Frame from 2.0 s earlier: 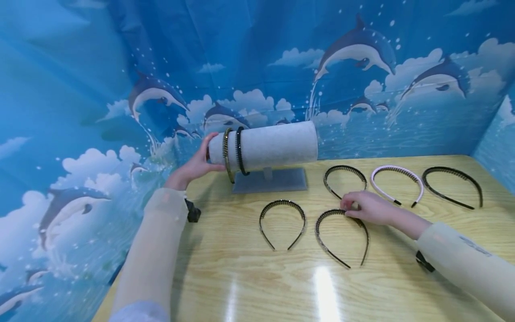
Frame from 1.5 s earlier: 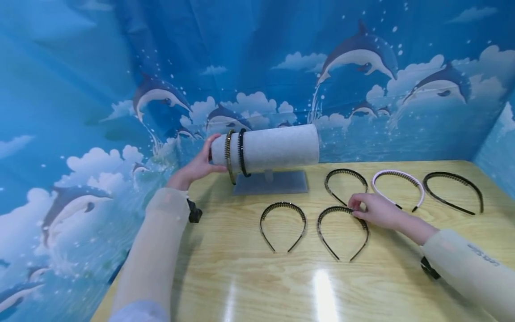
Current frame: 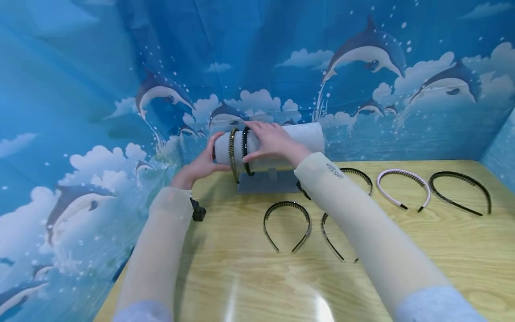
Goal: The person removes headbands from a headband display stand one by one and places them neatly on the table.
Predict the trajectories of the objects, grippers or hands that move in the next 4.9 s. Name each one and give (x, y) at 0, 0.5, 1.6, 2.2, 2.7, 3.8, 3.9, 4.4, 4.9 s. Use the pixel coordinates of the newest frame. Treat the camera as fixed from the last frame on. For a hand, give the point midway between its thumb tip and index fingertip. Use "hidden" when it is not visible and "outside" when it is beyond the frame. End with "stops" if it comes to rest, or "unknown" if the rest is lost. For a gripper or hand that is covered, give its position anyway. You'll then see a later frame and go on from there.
thick black toothed headband: (245, 143) (247, 143) (255, 143) (278, 139) (294, 137) (323, 135) (326, 135) (339, 135) (361, 136)
right hand: (242, 140) (240, 143) (250, 143) (271, 140) (285, 137) (315, 134) (317, 134) (330, 136) (348, 139)

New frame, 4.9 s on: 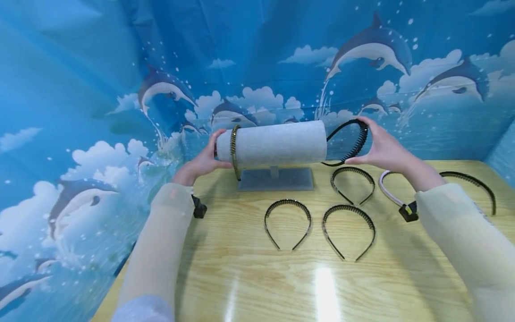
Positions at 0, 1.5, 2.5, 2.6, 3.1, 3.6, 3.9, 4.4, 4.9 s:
thick black toothed headband: (364, 135) (460, 189) (414, 224) (408, 223) (398, 233) (401, 227) (405, 223) (407, 221) (420, 216)
right hand: (351, 137) (451, 196) (415, 224) (411, 227) (402, 238) (407, 228) (408, 222) (419, 221) (433, 221)

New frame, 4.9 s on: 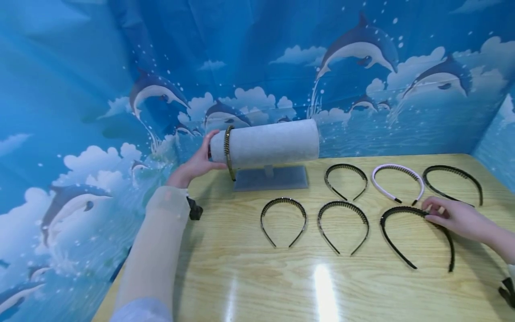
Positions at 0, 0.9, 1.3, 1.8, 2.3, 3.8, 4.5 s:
thick black toothed headband: (410, 209) (380, 218) stops
olive-gold toothed headband: (227, 143) (227, 143) (227, 143) (227, 143) (227, 143) (241, 143) (271, 139)
right hand: (423, 214) (406, 184) (361, 154) (298, 135) (246, 131) (236, 139) (266, 138)

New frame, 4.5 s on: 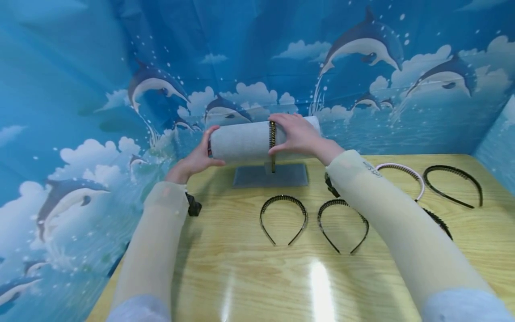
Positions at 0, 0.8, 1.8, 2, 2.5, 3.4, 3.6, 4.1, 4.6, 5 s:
olive-gold toothed headband: (273, 136) (300, 131) (297, 130) (297, 130) (311, 128) (311, 127) (313, 127) (324, 128) (348, 133) (391, 146)
right hand: (268, 135) (295, 131) (292, 128) (293, 128) (305, 127) (303, 125) (306, 125) (316, 128) (341, 134) (382, 145)

